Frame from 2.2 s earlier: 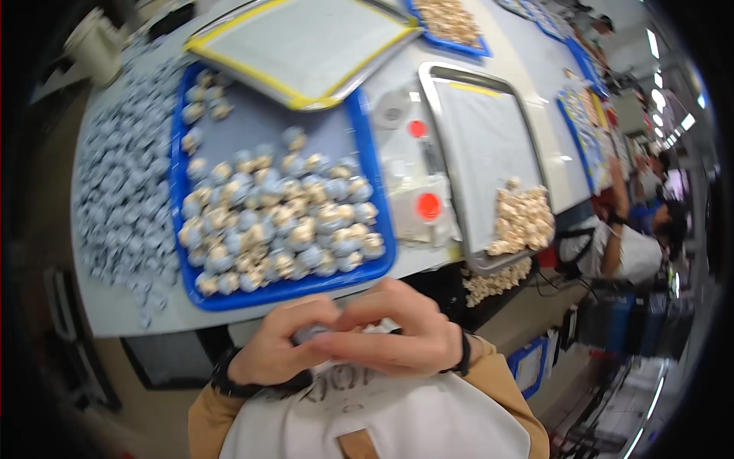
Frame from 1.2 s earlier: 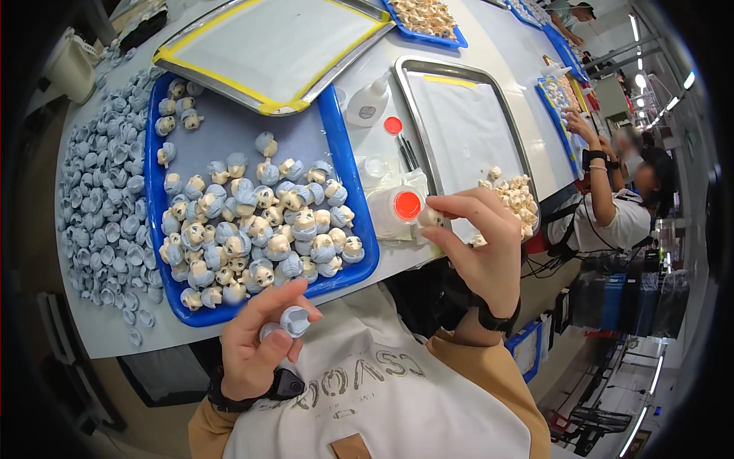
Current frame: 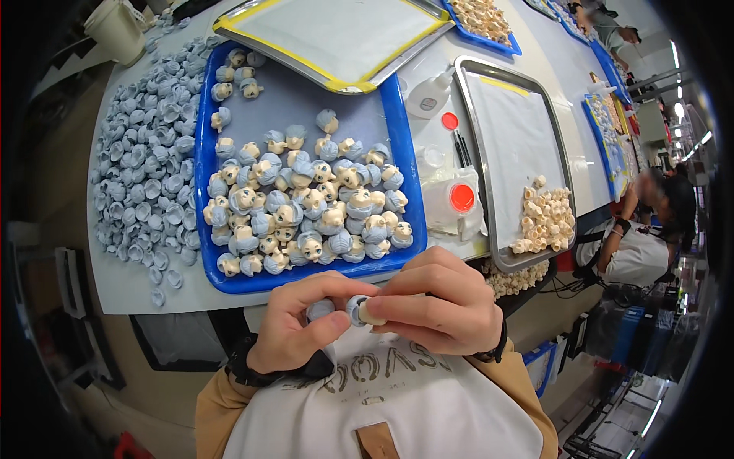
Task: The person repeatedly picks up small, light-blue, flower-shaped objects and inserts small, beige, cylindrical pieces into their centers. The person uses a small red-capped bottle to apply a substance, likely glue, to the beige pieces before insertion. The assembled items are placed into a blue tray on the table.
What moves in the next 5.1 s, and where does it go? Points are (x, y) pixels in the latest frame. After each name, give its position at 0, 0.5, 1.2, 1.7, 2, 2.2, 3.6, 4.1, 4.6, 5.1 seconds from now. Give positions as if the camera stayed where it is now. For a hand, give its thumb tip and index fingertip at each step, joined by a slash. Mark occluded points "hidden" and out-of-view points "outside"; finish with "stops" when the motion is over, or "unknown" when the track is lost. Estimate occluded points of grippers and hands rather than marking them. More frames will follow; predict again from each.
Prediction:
light-blue hair cap: (357, 310) (357, 315) (356, 321) (248, 173) (243, 128) stops
beige doll head: (372, 312) (370, 313) (363, 316) (254, 163) (251, 123) stops
light-blue hair cap: (320, 310) (323, 314) (323, 325) (292, 261) (332, 326) (349, 308) (343, 300) (337, 293) (357, 292) (357, 303)
beige doll head: hidden hidden hidden hidden (526, 238) (419, 327) (474, 204) (472, 204) (407, 301) (367, 301)
light-blue hair cap: hidden hidden hidden (293, 286) (303, 345) hidden hidden (319, 312) (319, 305) (317, 313)
left hand: (348, 318)/(368, 291) (344, 306)/(353, 294) (346, 323)/(359, 316) (282, 230)/(317, 192) (328, 307)/(360, 310) (348, 308)/(379, 298) (320, 296)/(351, 283) (312, 287)/(335, 263) (352, 313)/(358, 269) (355, 313)/(343, 250)
right hand: (380, 329)/(375, 303) (377, 332)/(370, 305) (361, 337)/(366, 297) (527, 250)/(536, 231) (518, 246)/(527, 230) (418, 329)/(422, 310) (480, 213)/(481, 191) (477, 213)/(482, 195) (409, 310)/(418, 289) (362, 321)/(365, 278)

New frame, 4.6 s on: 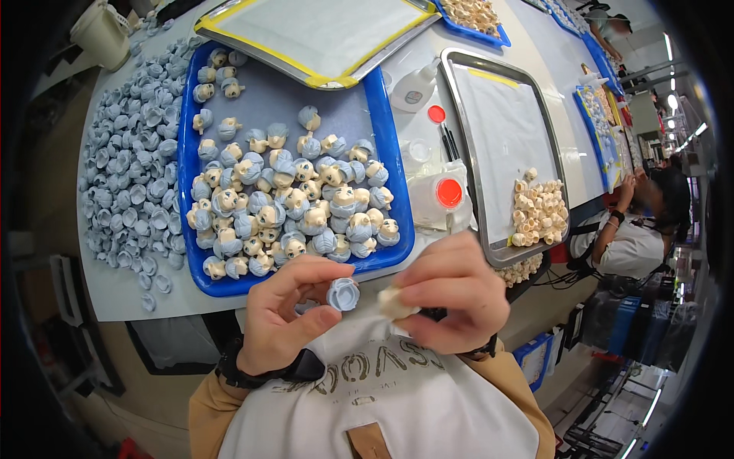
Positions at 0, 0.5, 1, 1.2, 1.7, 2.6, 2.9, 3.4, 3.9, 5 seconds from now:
light-blue hair cap: (343, 294) (345, 305) (341, 322) (348, 313) (254, 213) (258, 93) stops
beige doll head: (393, 303) (356, 303) (348, 319) (353, 317) (241, 201) (267, 90) stops
light-blue hair cap: (305, 308) (304, 315) (309, 324) (309, 320) (262, 291) (334, 299) (344, 295) (352, 296) (339, 285) (350, 299)
beige doll head: hidden hidden hidden hidden hidden (421, 332) (365, 294) (371, 302) (465, 194) (363, 303)
left hand: (339, 315)/(344, 269) (342, 316)/(328, 250) (340, 333)/(344, 306) (356, 336)/(349, 294) (237, 238)/(290, 204) (327, 292)/(347, 282) (333, 292)/(355, 257) (349, 312)/(355, 270) (341, 302)/(342, 263) (345, 314)/(342, 274)
right hand: (397, 312)/(405, 291) (349, 323)/(350, 280) (352, 335)/(345, 297) (363, 327)/(357, 307) (516, 228)/(536, 197) (425, 331)/(439, 302) (358, 316)/(365, 277) (382, 305)/(374, 278) (459, 202)/(476, 184) (365, 325)/(367, 291)

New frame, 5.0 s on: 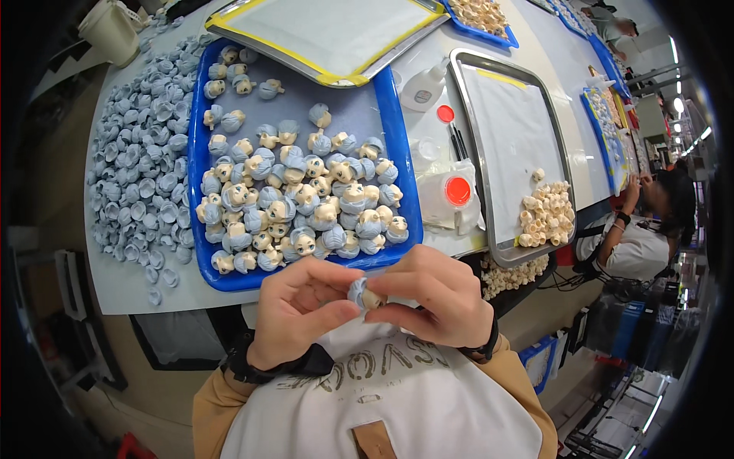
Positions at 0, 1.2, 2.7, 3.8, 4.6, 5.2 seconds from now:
light-blue hair cap: hidden hidden (142, 261) (159, 291) (295, 297) (314, 288)
beige doll head: hidden hidden (544, 211) (551, 219) (469, 194) (473, 201)
light-blue hair cap: hidden hidden hidden (171, 322) (271, 301) (271, 298)
left hand: (353, 309)/(350, 270) (213, 329)/(121, 270) (148, 266)/(130, 246) (146, 297)/(159, 264) (281, 290)/(315, 287) (303, 299)/(315, 264)
right hand: (372, 320)/(375, 286) (469, 325)/(459, 235) (547, 216)/(549, 206) (551, 222)/(560, 199) (471, 203)/(474, 182) (474, 215)/(484, 197)

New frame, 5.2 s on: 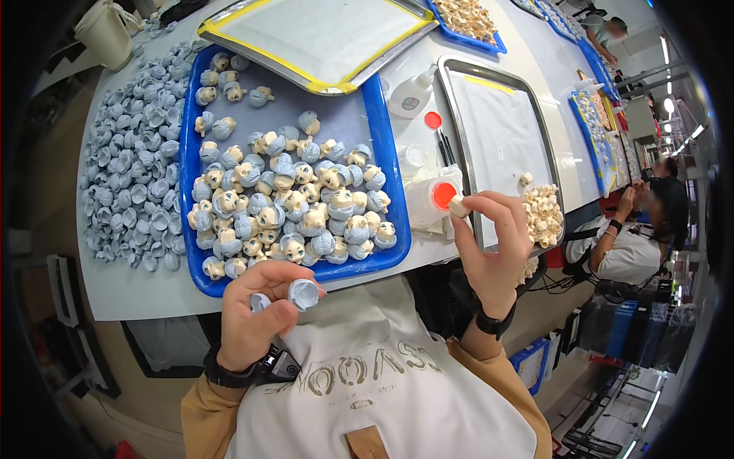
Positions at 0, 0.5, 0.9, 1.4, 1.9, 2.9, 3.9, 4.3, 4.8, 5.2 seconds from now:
light-blue hair cap: (303, 294) (336, 300) (337, 311) (301, 277) hidden hidden hidden hidden hidden hidden
beige doll head: (460, 205) (359, 304) (345, 310) (291, 265) hidden hidden hidden hidden hidden hidden
light-blue hair cap: (260, 304) (284, 304) (291, 304) (280, 304) (267, 303) (326, 311) (331, 297) (341, 296) (342, 311) (343, 313)
beige doll head: hidden hidden hidden hidden (518, 212) (346, 317) (458, 205) (367, 302) (356, 313) (357, 314)
light-blue hair cap: hidden hidden hidden hidden (266, 323) hidden (290, 316) (292, 312) (293, 316) (291, 321)
left hand: (292, 304)/(304, 270) (332, 313)/(331, 276) (321, 302)/(332, 298) (282, 282)/(311, 269) (263, 276)/(282, 304) (335, 321)/(344, 307) (324, 314)/(333, 276) (338, 314)/(336, 273) (345, 332)/(338, 297) (349, 336)/(335, 303)
right hand: (461, 219)/(471, 202) (373, 313)/(362, 297) (344, 323)/(336, 282) (390, 320)/(393, 267) (524, 213)/(529, 203) (363, 324)/(348, 311) (463, 212)/(470, 195) (380, 313)/(379, 294) (370, 329)/(364, 304) (371, 329)/(368, 304)

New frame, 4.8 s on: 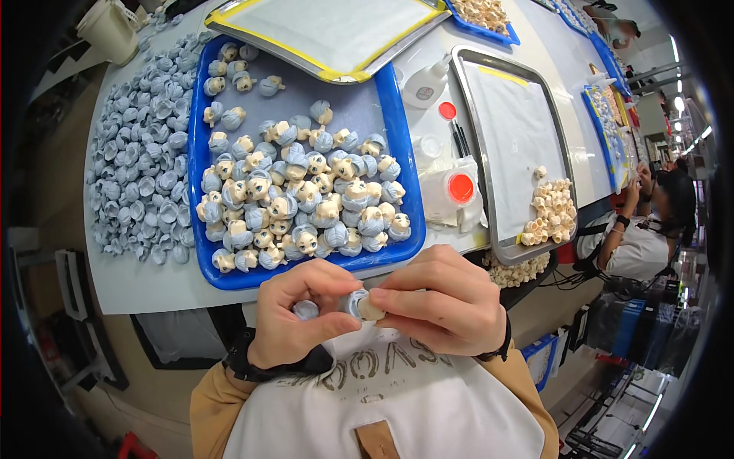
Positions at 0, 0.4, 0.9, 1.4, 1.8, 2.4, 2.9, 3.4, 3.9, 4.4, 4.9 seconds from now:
light-blue hair cap: (356, 304) (357, 307) (355, 306) (349, 319) (289, 241) hidden hidden hidden hidden hidden hidden
beige doll head: (370, 306) (371, 308) (369, 307) (356, 316) (280, 224) hidden hidden hidden hidden hidden hidden
light-blue hair cap: (305, 310) (304, 314) (313, 314) (312, 319) (283, 295) (306, 291) (340, 292) (330, 294) (333, 287) (330, 286) (356, 292)
beige doll head: (539, 172) (539, 172) (539, 172) (539, 172) (539, 172) (549, 166) (459, 269) (487, 197) (478, 195) (473, 194) (436, 271)
light-blue hair cap: hidden hidden hidden hidden hidden hidden (313, 288) (303, 295) (306, 294) (299, 290) (310, 292)
left hand: (358, 326)/(352, 290) (362, 330)/(349, 296) (355, 319)/(341, 244) (342, 329)/(352, 299) (255, 242)/(311, 227) (293, 267)/(318, 265) (341, 306)/(347, 273) (325, 301)/(323, 270) (328, 303)/(336, 254) (322, 301)/(322, 260) (355, 315)/(347, 272)
right hand: (384, 323)/(379, 298) (385, 323)/(384, 298) (364, 329)/(363, 283) (351, 337)/(353, 289) (489, 250)/(507, 197) (550, 173)/(547, 158) (451, 287)/(456, 254) (490, 204)/(491, 182) (480, 199)/(483, 179) (475, 201)/(481, 185) (435, 280)/(448, 250)

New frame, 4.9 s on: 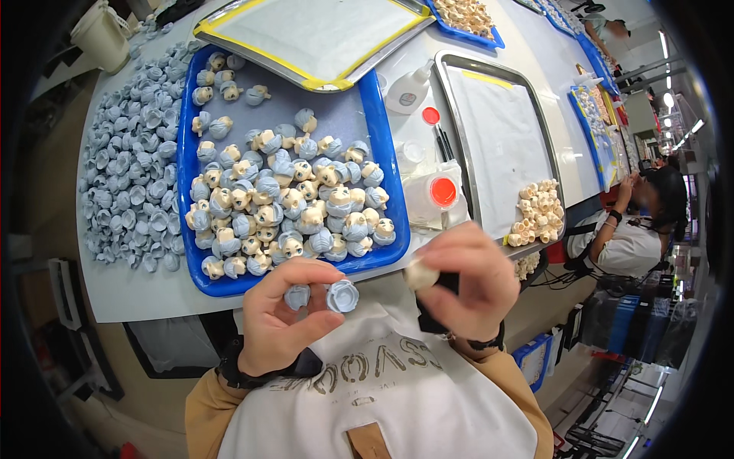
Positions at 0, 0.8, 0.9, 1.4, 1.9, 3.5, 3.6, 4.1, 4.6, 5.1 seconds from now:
light-blue hair cap: (342, 296) (332, 303) (328, 301) (336, 317) (228, 202) hidden hidden hidden hidden hidden
beige doll head: (420, 274) (344, 303) (341, 302) (339, 310) (239, 195) hidden hidden hidden hidden hidden
light-blue hair cap: (297, 297) (293, 299) (294, 299) (309, 313) (242, 273) (345, 313) (343, 307) (337, 302) (344, 298) (340, 304)
beige doll head: hidden hidden hidden hidden (521, 239) (472, 200) (459, 198) (456, 198) (390, 304) (348, 299)
left hand: (341, 319)/(333, 277) (338, 323)/(325, 287) (335, 319)/(321, 284) (329, 324)/(344, 296) (217, 225)/(268, 209) (335, 328)/(354, 286) (336, 327)/(352, 285) (326, 323)/(337, 284) (335, 321)/(337, 276) (327, 309)/(314, 241)
right hand: (419, 283)/(430, 252) (350, 331)/(344, 286) (346, 333)/(342, 284) (337, 333)/(337, 287) (523, 243)/(534, 229) (469, 216)/(479, 196) (462, 203)/(469, 187) (461, 203)/(467, 190) (399, 311)/(397, 292) (337, 320)/(341, 277)

